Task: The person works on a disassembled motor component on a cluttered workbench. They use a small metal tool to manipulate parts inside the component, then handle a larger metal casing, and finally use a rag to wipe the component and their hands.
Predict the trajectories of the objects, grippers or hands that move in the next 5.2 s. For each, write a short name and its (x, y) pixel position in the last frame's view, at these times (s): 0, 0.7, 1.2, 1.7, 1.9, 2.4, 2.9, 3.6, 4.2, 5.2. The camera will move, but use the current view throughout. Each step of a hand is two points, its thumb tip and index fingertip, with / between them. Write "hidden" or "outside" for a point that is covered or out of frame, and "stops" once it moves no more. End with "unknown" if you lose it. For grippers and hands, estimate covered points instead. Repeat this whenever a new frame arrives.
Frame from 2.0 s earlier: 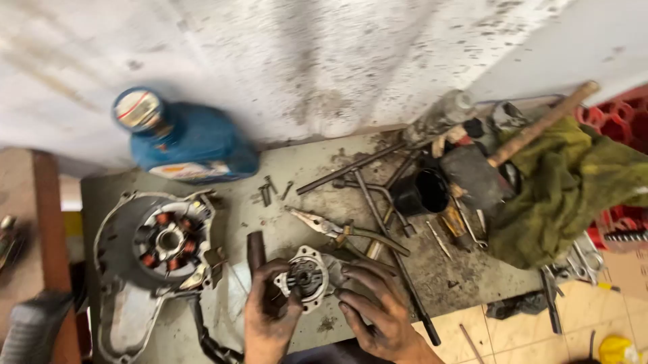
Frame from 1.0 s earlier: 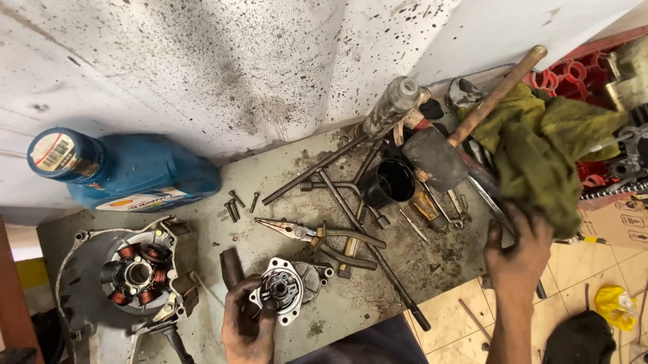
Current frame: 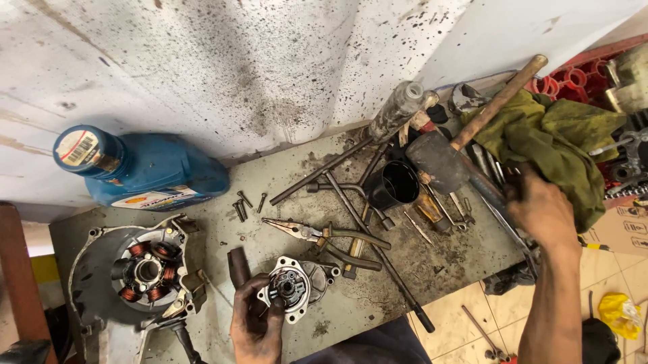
olive green rag: (552, 147) (570, 136) stops
rubber mallet with wooden handle: (438, 162) (438, 162) (439, 163) (484, 126) (516, 121) (505, 162) (483, 146) (468, 135) stops
black plastic cup: (394, 184) (394, 184) (394, 184) (394, 184) (394, 184) (394, 184) (394, 184) (394, 184) (394, 184) (404, 212)
slim steel rod: hidden (510, 165) (509, 157) (507, 148) stops
right hand: (514, 199)/(522, 171) (509, 161)/(511, 145) (432, 194)/(452, 139) (491, 148)/(528, 108) (527, 136)/(575, 91) (525, 178)/(584, 146) (491, 152)/(565, 116) (505, 153)/(520, 142) (451, 238)/(451, 212) (414, 245)/(416, 230)

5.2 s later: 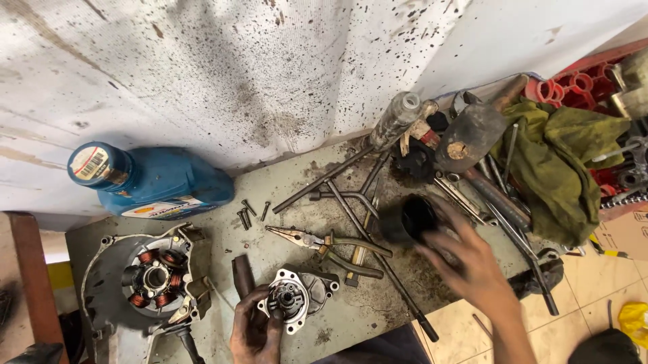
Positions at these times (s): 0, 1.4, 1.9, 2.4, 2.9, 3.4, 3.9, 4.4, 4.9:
aluminium starter motor housing: (293, 297) (291, 294) (302, 279) (292, 292) (301, 303) (301, 306) (297, 305) (296, 308) (282, 313)
black plastic cup: (408, 219) (398, 184) stops
left hand: (277, 315)/(265, 292) (279, 323)/(265, 295) (272, 322)/(261, 290) (270, 328)/(263, 317) (278, 348)/(287, 316) (289, 345)/(285, 323) (301, 331)/(294, 313) (299, 337)/(294, 324) (275, 335)/(259, 310)
right hand: (419, 252)/(421, 237) (324, 306)/(315, 287) (334, 275)/(330, 267) (334, 296)/(322, 275) (333, 306)/(322, 283) (333, 309)/(322, 286) (325, 309)/(315, 284) (324, 311)/(312, 286) (317, 315)/(307, 292)

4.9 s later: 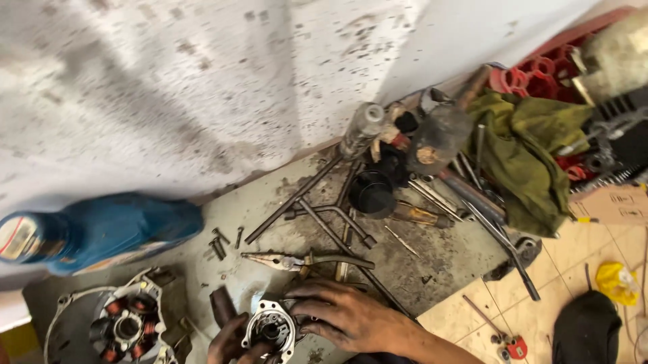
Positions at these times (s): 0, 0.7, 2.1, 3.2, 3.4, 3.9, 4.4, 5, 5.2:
aluminium starter motor housing: (272, 330) (291, 321) (297, 312) (291, 312) (290, 314) (290, 314) (292, 314) (287, 309) (286, 302)
thin metal pick tool: (402, 241) (402, 241) (416, 223) (337, 315) (329, 317) (328, 315) (324, 337) (308, 332) (305, 327)
left hand: (270, 349)/(250, 326) (295, 346)/(296, 335) (310, 350)/(297, 333) (305, 351)/(286, 335) (304, 352)/(285, 335) (305, 354)/(285, 336) (306, 354)/(288, 335) (303, 355)/(288, 334) (302, 350)/(289, 323)
right hand: (307, 331)/(294, 310) (317, 301)/(302, 289) (420, 245)/(420, 224) (330, 325)/(322, 313) (319, 328)/(316, 310) (322, 327)/(314, 310) (323, 342)/(309, 330) (303, 343)/(302, 334) (315, 327)/(298, 317)

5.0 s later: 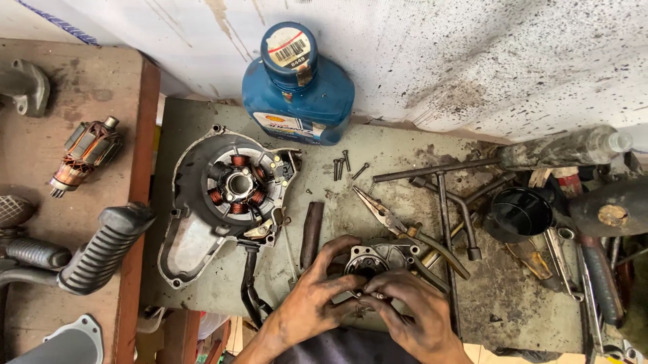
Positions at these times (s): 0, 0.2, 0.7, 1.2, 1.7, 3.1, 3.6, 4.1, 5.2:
aluminium starter motor housing: (373, 265) (375, 258) (378, 251) stops
thin metal pick tool: (377, 295) (376, 289) (403, 293) (409, 294) (404, 290) (432, 288) (409, 286) stops
left hand: (364, 311)/(365, 285) (365, 306)/(371, 277) (373, 290)/(374, 260) (377, 292)/(376, 250) (374, 288)/(379, 264) (378, 286)/(377, 250) (378, 284)/(378, 254) (379, 284)/(377, 253) (379, 286)/(379, 248)
right hand: (370, 301)/(378, 294) (391, 296)/(384, 278) (398, 294)/(401, 284) (397, 291)/(408, 287) (382, 292)/(405, 280) (424, 295)/(431, 281) (401, 285)/(406, 273) (404, 285)/(410, 277) (403, 290)/(405, 283)

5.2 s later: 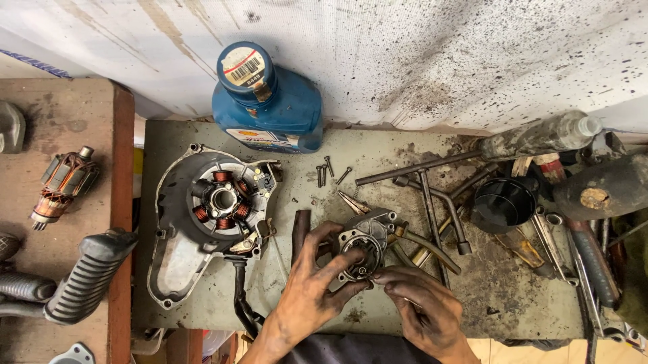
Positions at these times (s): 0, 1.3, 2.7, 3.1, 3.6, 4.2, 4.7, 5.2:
left hand: (365, 290)/(360, 253) (367, 287)/(348, 225) (366, 287)/(350, 228) (368, 289)/(350, 227) (368, 288)/(351, 227) (369, 288)/(352, 228) (366, 288)/(351, 229) (366, 282)/(340, 219)
right hand: (389, 292)/(390, 285) (395, 291)/(394, 284) (372, 293)/(391, 289) (391, 295)/(406, 280) (402, 289)/(408, 273) (394, 287)/(405, 276) (383, 290)/(400, 286) (384, 288)/(395, 279)

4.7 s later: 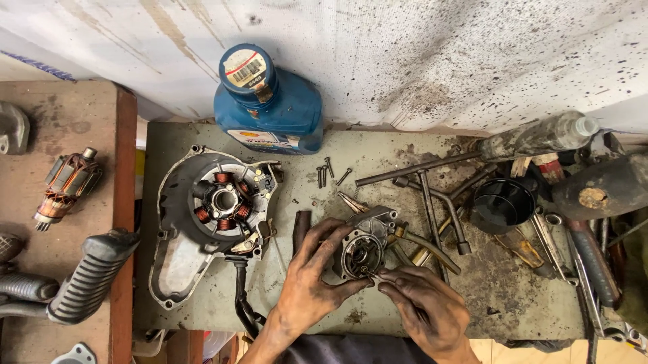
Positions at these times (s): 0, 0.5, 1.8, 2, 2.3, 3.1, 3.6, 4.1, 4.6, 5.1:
aluminium starter motor housing: (364, 250) (360, 246) (343, 261) (338, 260) (337, 258) (343, 265) (340, 264) (320, 275) (316, 280) (339, 258)
thin metal pick tool: (385, 282) (390, 278) (388, 302) (387, 300) (392, 294) (388, 302) (408, 314) (391, 304) (376, 297) (365, 290)
left hand: (367, 287)/(351, 229) (366, 282)/(341, 219) (365, 286)/(327, 253) (360, 285)/(322, 257) (361, 285)/(314, 253) (367, 293)/(323, 257) (368, 292)/(315, 246) (343, 306)/(295, 253) (332, 321)/(304, 252) (351, 293)/(315, 238)
right hand: (383, 289)/(400, 285) (385, 288)/(396, 278) (395, 315)/(407, 295) (392, 316)/(407, 299) (389, 306)/(403, 291) (407, 321)/(415, 309) (407, 321)/(424, 309) (387, 267)/(389, 244) (388, 266)/(380, 244) (369, 266)/(370, 231)

